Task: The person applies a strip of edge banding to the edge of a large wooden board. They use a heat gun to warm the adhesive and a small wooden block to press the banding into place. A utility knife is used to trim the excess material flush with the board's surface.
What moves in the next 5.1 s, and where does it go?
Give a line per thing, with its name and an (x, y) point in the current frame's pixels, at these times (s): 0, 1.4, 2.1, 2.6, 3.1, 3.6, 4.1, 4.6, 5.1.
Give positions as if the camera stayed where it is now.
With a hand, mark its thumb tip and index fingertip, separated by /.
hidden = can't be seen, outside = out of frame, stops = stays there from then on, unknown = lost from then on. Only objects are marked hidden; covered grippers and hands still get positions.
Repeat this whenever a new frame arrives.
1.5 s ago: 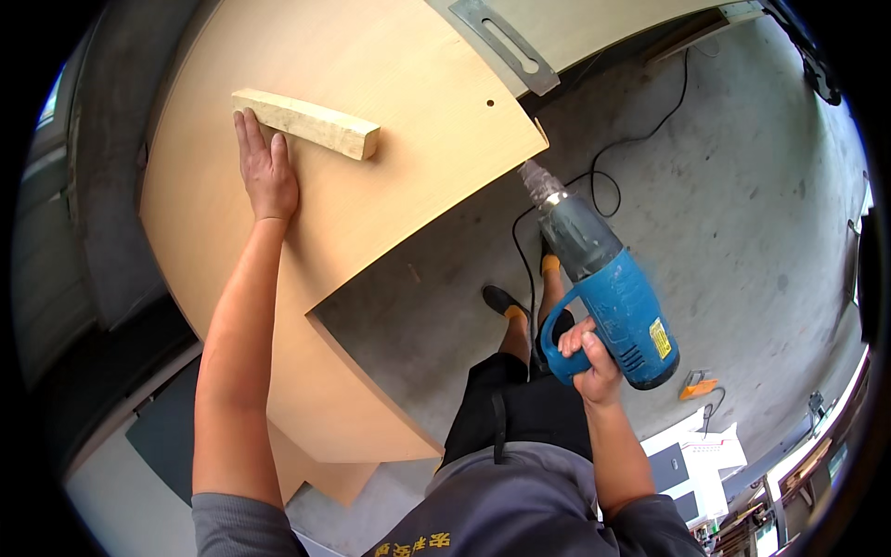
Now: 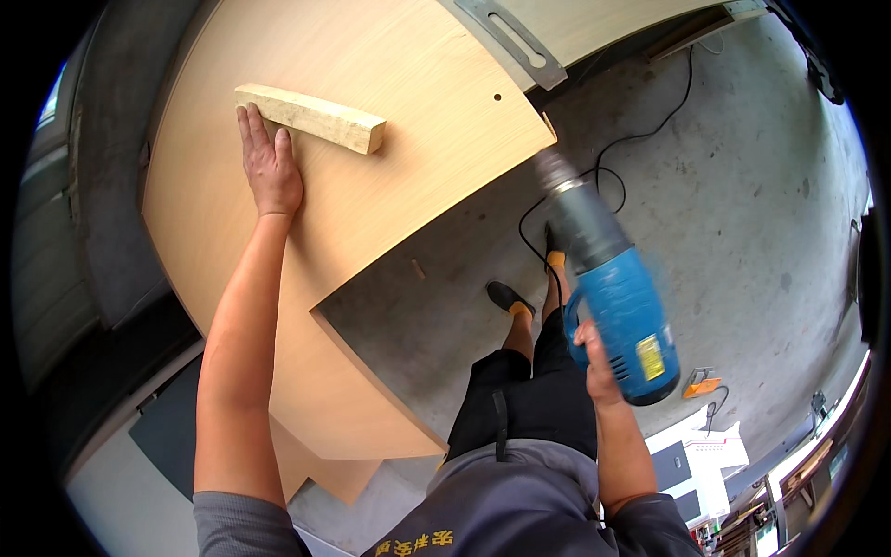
blue heat gun: (613, 285) (602, 273) (635, 269) (624, 277) (607, 284) (597, 292) (610, 284) (594, 293) (603, 286)
right hand: (589, 333)/(582, 332) (591, 324)/(579, 324) (604, 327)/(596, 325) (592, 338)/(585, 342) (585, 353)/(582, 342) (604, 362)/(596, 339) (607, 356)/(599, 338) (589, 342)/(580, 323) (596, 341)/(589, 323)

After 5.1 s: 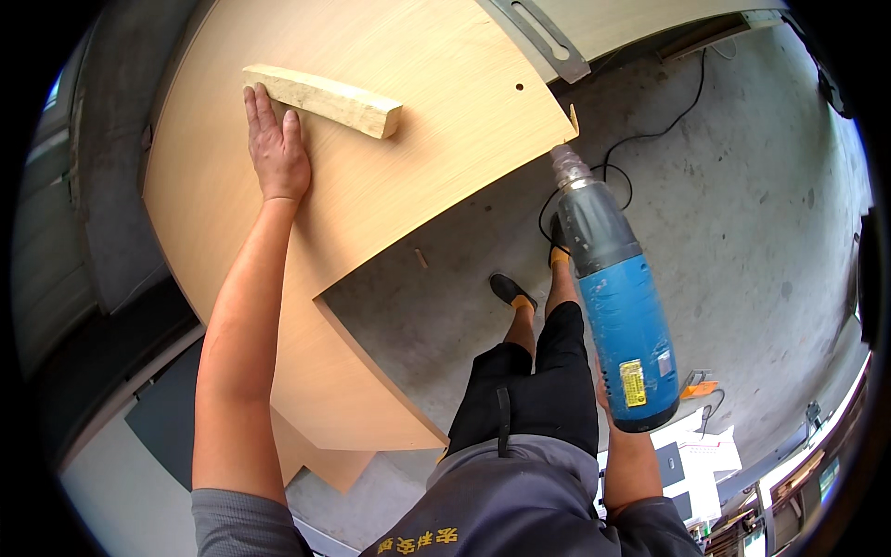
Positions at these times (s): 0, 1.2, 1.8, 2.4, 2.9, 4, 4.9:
blue heat gun: (614, 281) (607, 277) (586, 284) (615, 284) (595, 293) (614, 284) outside
right hand: (605, 336)/(599, 318) (593, 335)/(586, 334) (577, 341)/(569, 340) (593, 352)/(587, 343) (588, 361)/(583, 346) (614, 343)/(606, 330) outside

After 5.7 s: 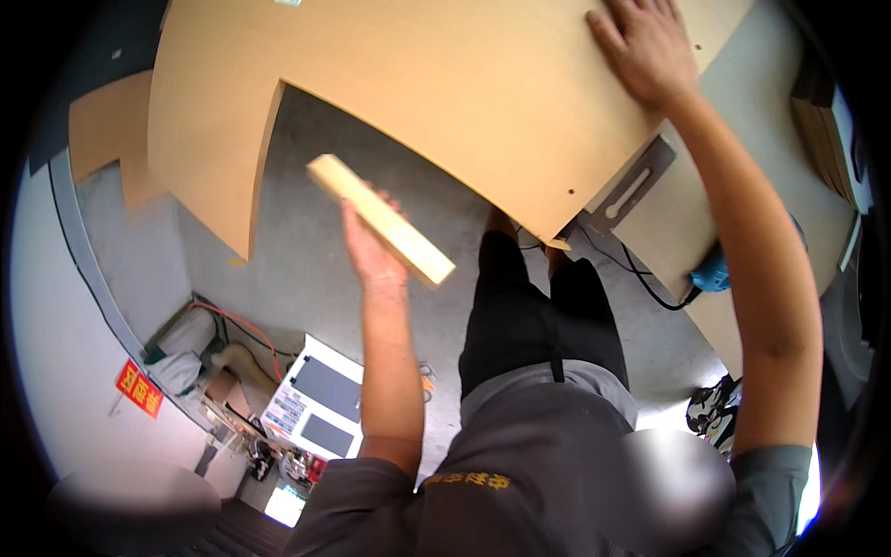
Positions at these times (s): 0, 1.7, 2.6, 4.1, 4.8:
small wooden block: (380, 220) (492, 230) (502, 233) (540, 209) (573, 226)
left hand: (347, 197)/(372, 181) (457, 200)/(471, 177) (466, 205)/(484, 178) (490, 182)/(519, 163) (550, 215)/(573, 199)

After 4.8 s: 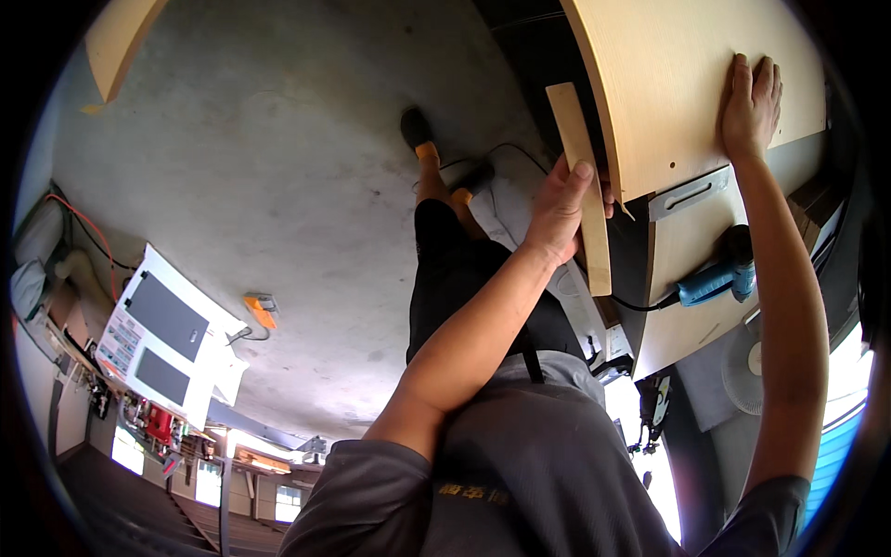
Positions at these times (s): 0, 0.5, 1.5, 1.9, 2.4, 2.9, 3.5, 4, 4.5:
small wooden block: (585, 188) (589, 195) (559, 153) (580, 179) (588, 189) (595, 189) (598, 196) stops
left hand: (589, 167)/(597, 160) (614, 195)/(615, 164) (594, 156)/(564, 125) (613, 182)/(595, 151) (615, 181)/(601, 153) (619, 180)/(603, 150) (616, 179)/(611, 155) (613, 176)/(614, 156) (610, 181)/(622, 160)

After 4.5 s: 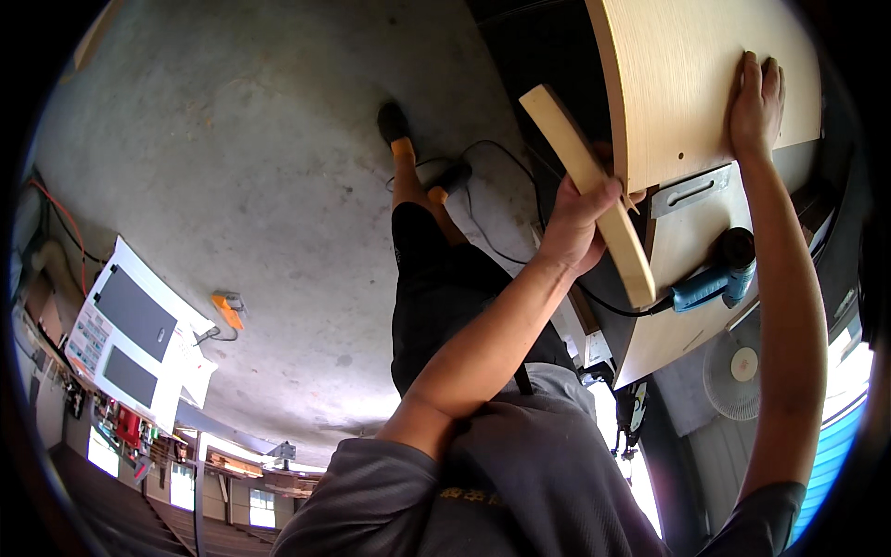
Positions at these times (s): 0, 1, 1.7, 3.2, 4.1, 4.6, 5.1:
small wooden block: (594, 192) (596, 198) (556, 162) (519, 145) outside outside (482, 71)
left hand: (609, 176)/(618, 156) (623, 204)/(613, 168) (551, 131)/(555, 129) (493, 65)/(494, 72) outside unknown
right hand: (748, 57)/(770, 57) (748, 57)/(771, 58) (736, 58)/(767, 60) (706, 66)/(752, 51) (696, 71)/(748, 53) (698, 72)/(746, 54) (701, 56)/(748, 53)

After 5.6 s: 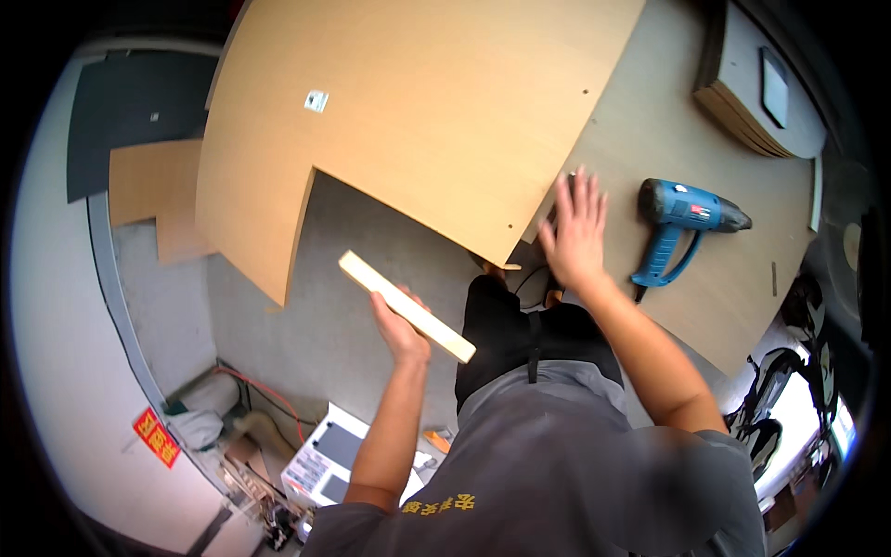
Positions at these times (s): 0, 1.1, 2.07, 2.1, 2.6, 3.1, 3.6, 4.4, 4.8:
small wooden block: (406, 306) (657, 159) hidden hidden hidden hidden hidden hidden hidden
flat slotted metal blade: (560, 209) (599, 290) (269, 315) (267, 312) (276, 304) (271, 307) (278, 309) (283, 310) (292, 312)
short end piece of edge banding: (275, 311) (275, 311) (294, 309) (293, 309) (298, 306) (303, 305) (343, 313) stops
left hand: (384, 286)/(409, 282) (279, 231)/(275, 210) (306, 290)/(311, 296) (305, 289)/(310, 296) (306, 288)/(309, 295) (306, 290)/(309, 297) (301, 291)/(313, 292) (291, 297)/(300, 275) (294, 289)/(310, 281)
right hand: (544, 220)/(563, 173) (589, 300)/(617, 278) (268, 308)/(289, 303) (267, 305)/(290, 300) (280, 288)/(305, 291) (280, 290)/(298, 287) (295, 292)/(299, 291) (288, 305)/(303, 306) (292, 313)/(305, 304)

